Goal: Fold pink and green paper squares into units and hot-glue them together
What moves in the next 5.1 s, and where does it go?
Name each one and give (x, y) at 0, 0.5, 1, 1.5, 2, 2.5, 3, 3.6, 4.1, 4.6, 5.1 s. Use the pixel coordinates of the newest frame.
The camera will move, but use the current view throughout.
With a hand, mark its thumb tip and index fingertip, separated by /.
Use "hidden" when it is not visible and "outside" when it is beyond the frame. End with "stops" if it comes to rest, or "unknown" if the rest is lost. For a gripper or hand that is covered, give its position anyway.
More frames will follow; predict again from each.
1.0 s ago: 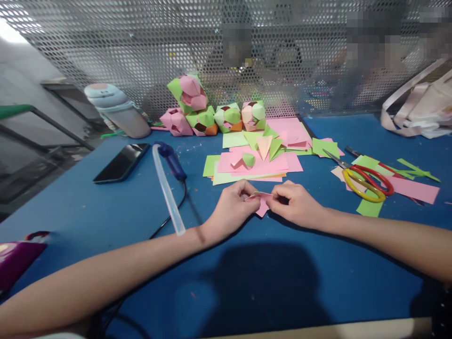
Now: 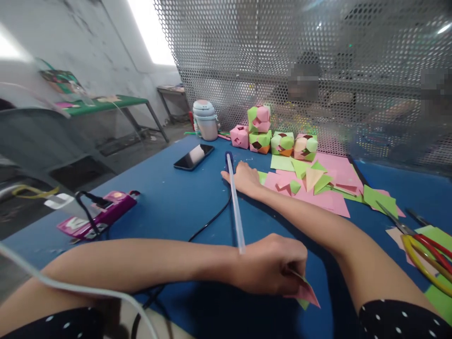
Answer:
folded pink and green paper unit: (304, 291) (265, 223) (273, 203) (284, 213) (284, 211) (284, 212) (284, 212) (285, 215) (286, 215) (284, 211) (285, 215)
blue hot glue gun: (230, 162) (271, 154) (327, 213) (320, 225) stops
left hand: (303, 294)/(293, 283) (263, 217)/(259, 215) (274, 204)/(268, 198) (288, 211)/(282, 208) stops
right hand: (222, 172)/(235, 170) (269, 174)/(266, 173) (314, 225)/(314, 220) (311, 235)/(314, 230) (312, 237)/(314, 230) (314, 238)/(316, 234) stops

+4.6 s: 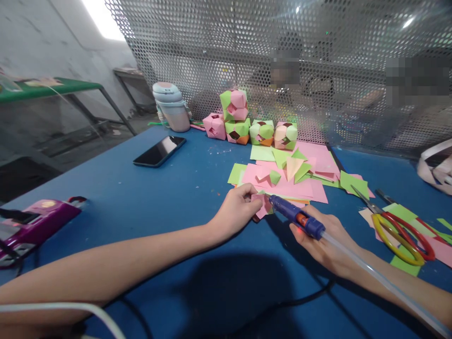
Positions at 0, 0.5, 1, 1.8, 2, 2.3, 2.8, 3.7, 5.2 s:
folded pink and green paper unit: (263, 204) (264, 208) (262, 201) (274, 237) (275, 240) (285, 250) (295, 267) (295, 274) (293, 262)
blue hot glue gun: (299, 218) (297, 219) (308, 211) (294, 211) (295, 214) stops
left hand: (263, 201)/(258, 203) (265, 203)/(259, 205) (266, 194)/(260, 198) (279, 230)/(268, 233) (280, 232)/(269, 236) (290, 243)/(278, 247) (295, 256)/(291, 255) (292, 257)/(291, 262) (290, 254)/(282, 252)
right hand: (293, 228)/(296, 225) (293, 230)/(296, 228) (295, 221)/(298, 220) (287, 221)/(279, 208) (298, 227)/(293, 212) (327, 254)/(329, 257) (300, 254)/(303, 259) (301, 261)/(304, 263) (305, 257)/(305, 240)

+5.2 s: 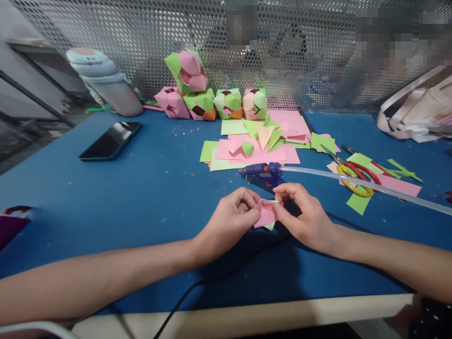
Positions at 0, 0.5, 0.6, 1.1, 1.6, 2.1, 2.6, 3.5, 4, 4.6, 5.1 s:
folded pink and green paper unit: (266, 214) (269, 228) (269, 229) (260, 207) (245, 186) (246, 187) (246, 187) (246, 188) (247, 188) (246, 187) (244, 185)
blue hot glue gun: (266, 173) (266, 173) (266, 173) (267, 175) (295, 172) (278, 191) (279, 194) (279, 194) (280, 193) (279, 193) (282, 190)
left hand: (264, 209)/(256, 208) (270, 215)/(267, 219) (270, 215)/(268, 218) (260, 195)/(255, 200) (243, 177)/(240, 182) (244, 179)/(240, 184) (244, 180)/(242, 184) (243, 181)/(242, 185) (243, 182)/(242, 186) (243, 180)/(240, 185) (240, 179)/(237, 182)
right hand: (276, 208)/(274, 194) (276, 212)/(270, 216) (276, 213)/(270, 215) (270, 188)/(271, 173) (288, 185)/(284, 187) (280, 201)/(279, 195) (282, 203)/(280, 198) (282, 204)/(281, 198) (282, 203)/(281, 198) (282, 202)/(283, 198) (282, 199)/(284, 194)

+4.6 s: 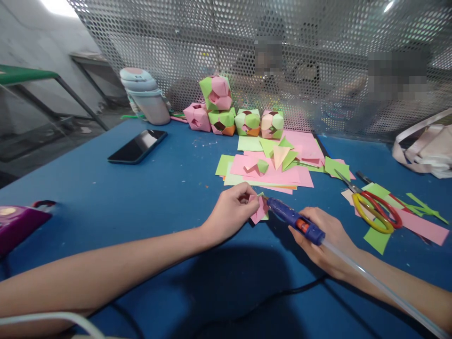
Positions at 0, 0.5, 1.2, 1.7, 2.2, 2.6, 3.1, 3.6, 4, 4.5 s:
folded pink and green paper unit: (260, 208) (258, 205) (264, 225) (278, 250) (284, 251) (284, 250) (283, 255) (282, 255) (280, 242) (278, 237)
blue hot glue gun: (298, 221) (302, 219) (299, 201) stops
left hand: (258, 200)/(255, 205) (255, 198)/(252, 202) (264, 215)/(257, 219) (279, 234)/(273, 240) (282, 235)/(278, 243) (277, 234)/(279, 242) (278, 239)/(282, 245) (283, 236)/(281, 242) (280, 233)/(271, 232) (281, 230)/(273, 233)
right hand: (297, 229)/(298, 225) (297, 226)/(300, 221) (300, 216)/(305, 209) (293, 248)/(292, 245) (286, 240)/(292, 245) (288, 242)/(286, 240) (290, 240)/(292, 246) (290, 241)/(290, 233) (286, 242)/(287, 240) (289, 238)/(290, 234)

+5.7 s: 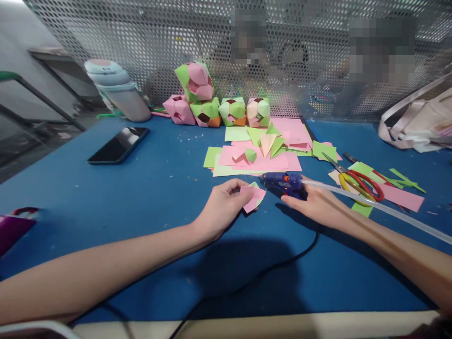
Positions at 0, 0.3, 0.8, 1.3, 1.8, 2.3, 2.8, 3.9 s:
folded pink and green paper unit: (254, 197) (250, 193) (250, 196) (249, 196) (250, 195) (250, 196) (251, 194) (269, 227)
blue hot glue gun: (286, 183) (293, 183) (287, 202) (284, 203) (288, 201) (286, 202) hidden (290, 183)
left hand: (258, 189)/(252, 194) (254, 188)/(249, 192) (253, 188)/(249, 193) (253, 189)/(249, 193) (253, 189)/(249, 194) (253, 190)/(250, 193) (253, 188)/(247, 194) (274, 218)/(270, 220)
right hand: (284, 195)/(283, 183) (286, 195)/(285, 190) (282, 209)/(286, 204) stops

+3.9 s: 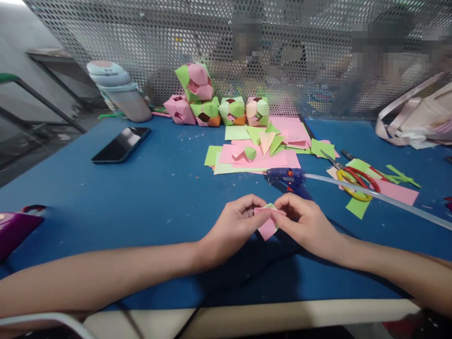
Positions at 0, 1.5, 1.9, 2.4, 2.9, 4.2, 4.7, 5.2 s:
folded pink and green paper unit: (268, 220) (271, 224) (271, 229) (271, 223) (265, 227) (268, 231) (269, 224) (263, 209)
left hand: (274, 212)/(270, 214) (272, 213)/(270, 215) (271, 218)/(268, 222) (270, 213)/(274, 211) (265, 217)/(265, 220) (261, 220)/(267, 226) (263, 218)/(267, 215) (265, 198)/(259, 204)
right hand: (274, 215)/(276, 217) (274, 216)/(275, 216) (273, 218)/(277, 225) (275, 214)/(279, 221) (272, 222)/(274, 225) (274, 219)/(276, 227) (276, 214)/(271, 217) (285, 215)/(275, 209)

